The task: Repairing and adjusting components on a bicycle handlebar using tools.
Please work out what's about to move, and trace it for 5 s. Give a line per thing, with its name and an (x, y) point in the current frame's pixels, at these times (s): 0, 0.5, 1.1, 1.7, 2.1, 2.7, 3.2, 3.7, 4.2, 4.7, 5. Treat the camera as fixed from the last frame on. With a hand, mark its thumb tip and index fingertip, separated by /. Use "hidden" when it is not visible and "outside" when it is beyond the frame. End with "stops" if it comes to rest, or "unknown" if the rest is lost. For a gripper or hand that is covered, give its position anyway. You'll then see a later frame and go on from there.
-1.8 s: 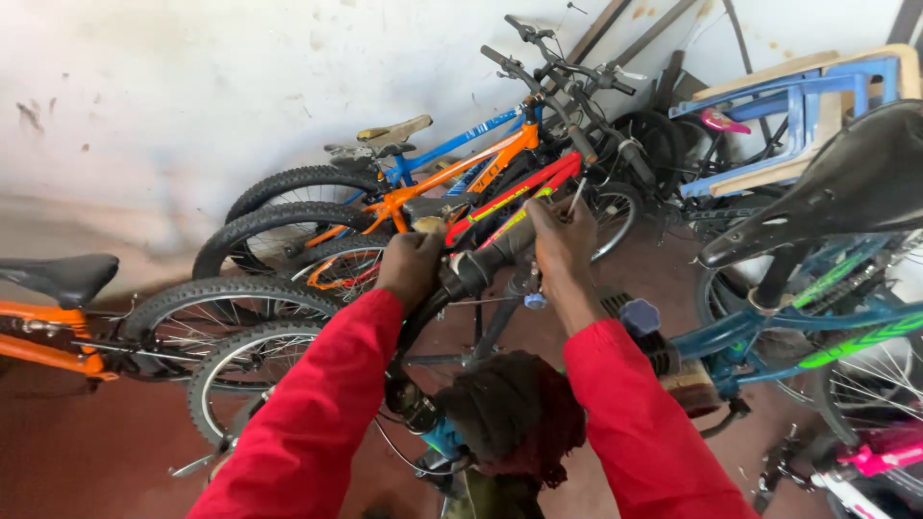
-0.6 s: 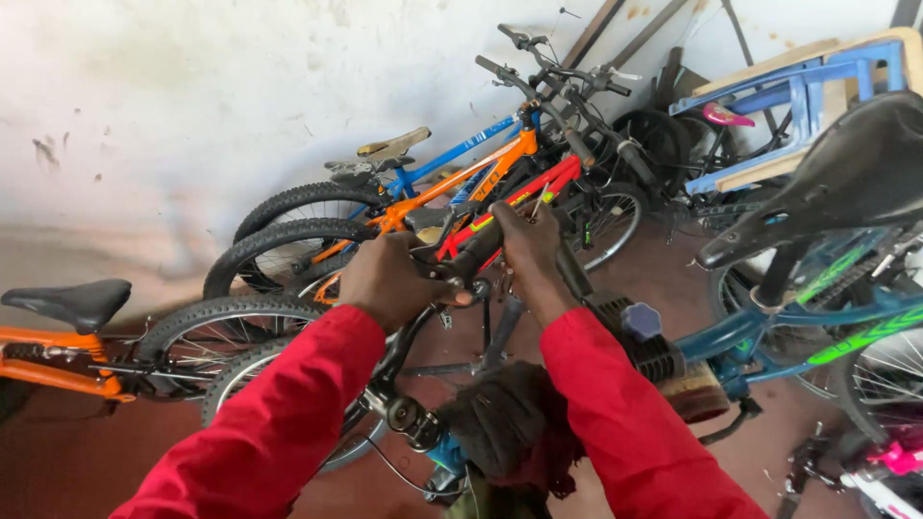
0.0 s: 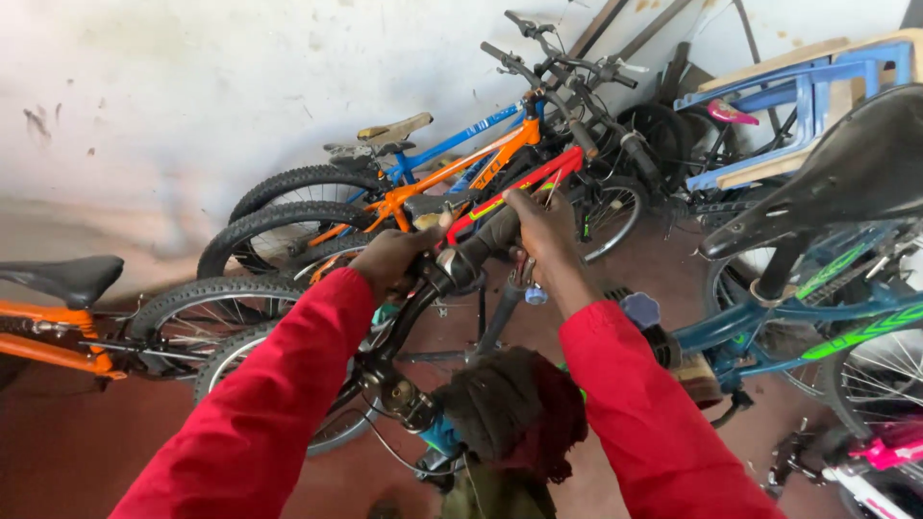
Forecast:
red folding hex key set: (539, 223) (547, 238) (519, 365) (513, 354) (514, 349) (510, 347) (511, 334) (510, 353) (508, 373) (494, 363) (491, 360)
black handlebar of the teal bicycle: (381, 363) (387, 369) (382, 361) (387, 368) (389, 367) (388, 369) (384, 364) (387, 366) (388, 368) (409, 404) (336, 404)
teal-handled screwdriver: (382, 314) (391, 326) (387, 322) (393, 318) (395, 319) (396, 318) (386, 327) (370, 319) (350, 309) (328, 298) (349, 347)
left hand: (449, 230)/(438, 258) (443, 222)/(427, 256) (449, 223)/(434, 257) (456, 228)/(434, 266) (458, 227)/(437, 267) (460, 225)/(441, 265) (456, 232)/(452, 257) (469, 242)/(450, 265) (458, 229)/(440, 262) (434, 247)/(400, 233) (429, 248)/(378, 224)
right hand: (507, 191)/(529, 204) (544, 170)/(554, 199) (484, 312)/(482, 336) (476, 307)/(475, 329) (479, 301)/(484, 325) (477, 303)/(483, 327) (479, 309)/(481, 333) (475, 302)/(484, 320) (473, 302)/(477, 326) (459, 304)/(459, 325) (462, 312)/(458, 329)

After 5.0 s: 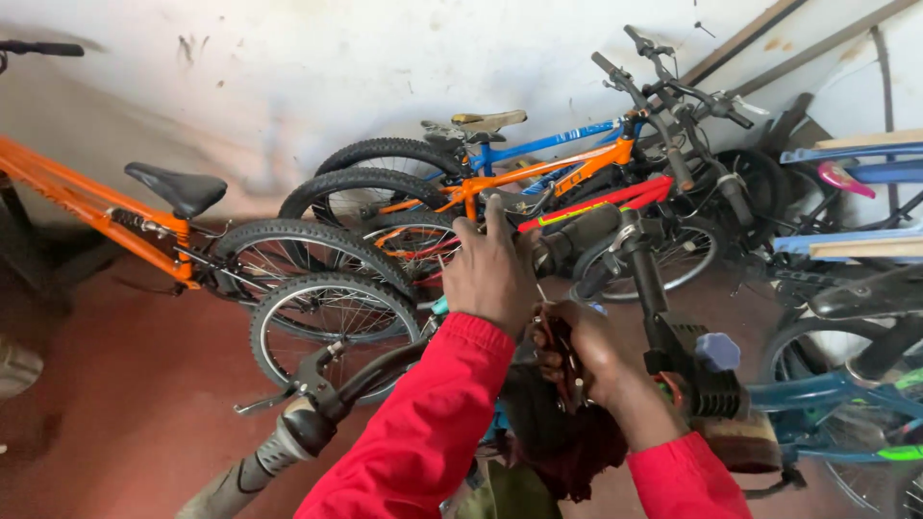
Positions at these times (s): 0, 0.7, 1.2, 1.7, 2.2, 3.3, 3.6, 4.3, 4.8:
red folding hex key set: (560, 358) (577, 362) (564, 326) (558, 313) (550, 299) (567, 322) (585, 339) (573, 350) (566, 347)
black handlebar of the teal bicycle: (415, 355) (469, 374) (467, 371) (472, 378) (468, 369) (464, 365) (468, 367) (467, 366) (479, 373)
left hand: (537, 234)/(492, 200) (499, 228)/(467, 233) (497, 226)/(476, 243) (505, 231)/(483, 256) (506, 233)/(490, 250) (495, 232)/(488, 252) (503, 231)/(493, 252) (483, 267)/(479, 241) (537, 282)/(496, 224)
right hand: (542, 304)/(534, 319) (566, 304)/(544, 310) (556, 309)/(546, 314) (548, 295)/(538, 293) (550, 293)/(537, 289) (544, 287)/(543, 297) (555, 284)/(551, 305) (538, 292)/(538, 299) (539, 270)/(525, 296)

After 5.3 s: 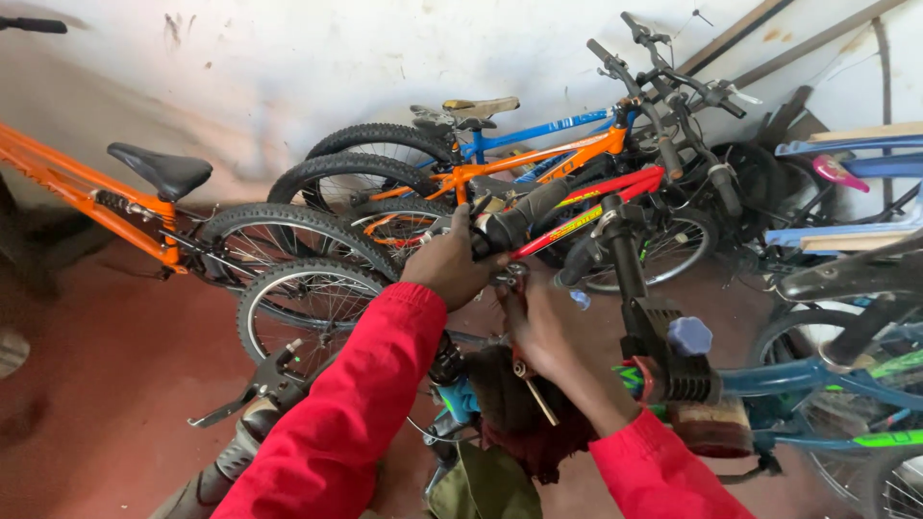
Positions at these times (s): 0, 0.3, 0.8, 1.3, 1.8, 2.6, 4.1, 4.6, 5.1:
red folding hex key set: (518, 332) (550, 309) (537, 340) (527, 326) (505, 349) (532, 347) (537, 342) (526, 305) (497, 302)
left hand: (510, 261)/(464, 209) (499, 259)/(465, 209) (494, 260)/(464, 207) (501, 261)/(465, 207) (500, 260)/(463, 206) (504, 281)/(489, 205) (518, 264)/(502, 205) (518, 265)/(498, 207) (515, 265)/(488, 206)
right hand: (498, 295)/(511, 300) (520, 264)/(520, 293) (501, 276)/(501, 290) (516, 262)/(498, 270) (510, 293)/(521, 287) (502, 286)/(503, 303) (517, 266)/(497, 282) (513, 288)/(537, 280) (511, 304)/(525, 271)

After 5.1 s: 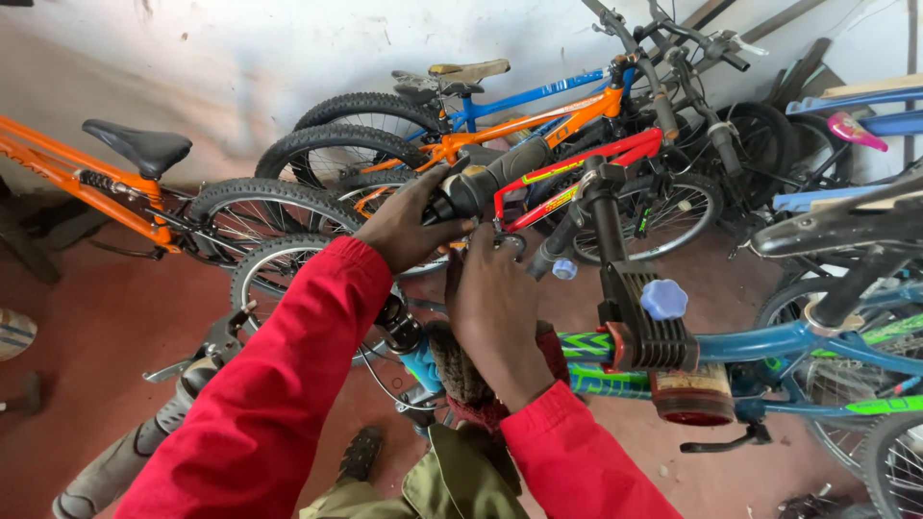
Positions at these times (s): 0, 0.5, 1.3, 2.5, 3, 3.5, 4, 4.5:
red folding hex key set: (459, 267) (459, 293) (504, 317) (520, 300) (527, 311) (566, 267) (512, 286) (503, 290)
left hand: (474, 227)/(450, 166) (462, 179)/(457, 166) (449, 173)/(453, 165) (450, 175)/(450, 164) (450, 176)/(454, 162) (452, 178)/(456, 164) (454, 179)/(465, 183) (460, 181)/(472, 196)
right hand: (473, 268)/(488, 233) (446, 227)/(439, 263) (470, 235)/(463, 245) (475, 231)/(476, 248) (468, 221)/(481, 243) (491, 260)/(482, 240) (464, 225)/(493, 245) (478, 232)/(483, 251)

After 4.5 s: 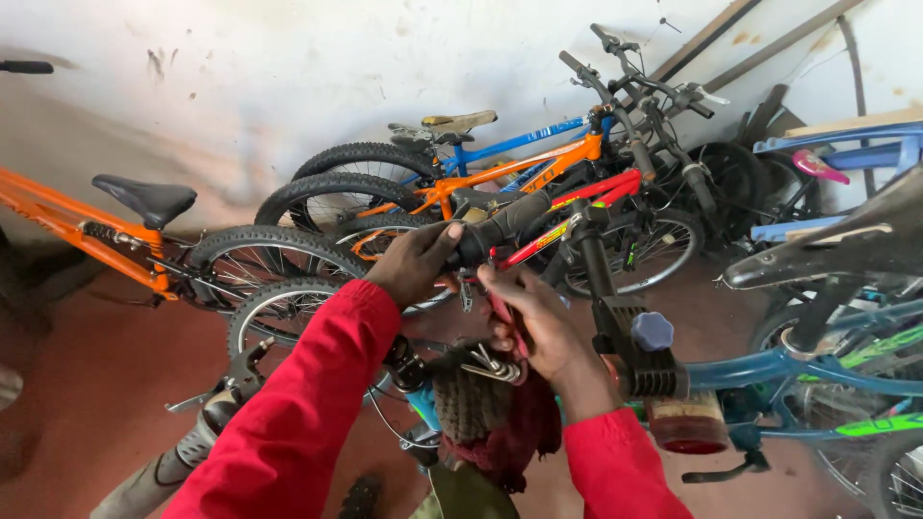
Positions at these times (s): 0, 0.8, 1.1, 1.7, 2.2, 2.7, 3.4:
red folding hex key set: (505, 324) (519, 339) (509, 347) (546, 389) (523, 409) (493, 417) (455, 353)
black handlebar of the teal bicycle: (398, 356) (402, 357) (398, 360) (400, 351) (394, 335) (377, 351) (360, 346)
left hand: (463, 227)/(472, 239) (467, 227)/(472, 236) (471, 234)/(475, 235) (461, 233)/(457, 233) (448, 223)/(437, 229) (371, 270)/(336, 259) (348, 314)/(347, 332)
right hand: (481, 272)/(485, 288) (480, 269)/(490, 287) (489, 274)/(485, 289) (548, 345)/(544, 332) (513, 355)/(526, 350) (490, 358)/(509, 352) (435, 349)/(455, 321)

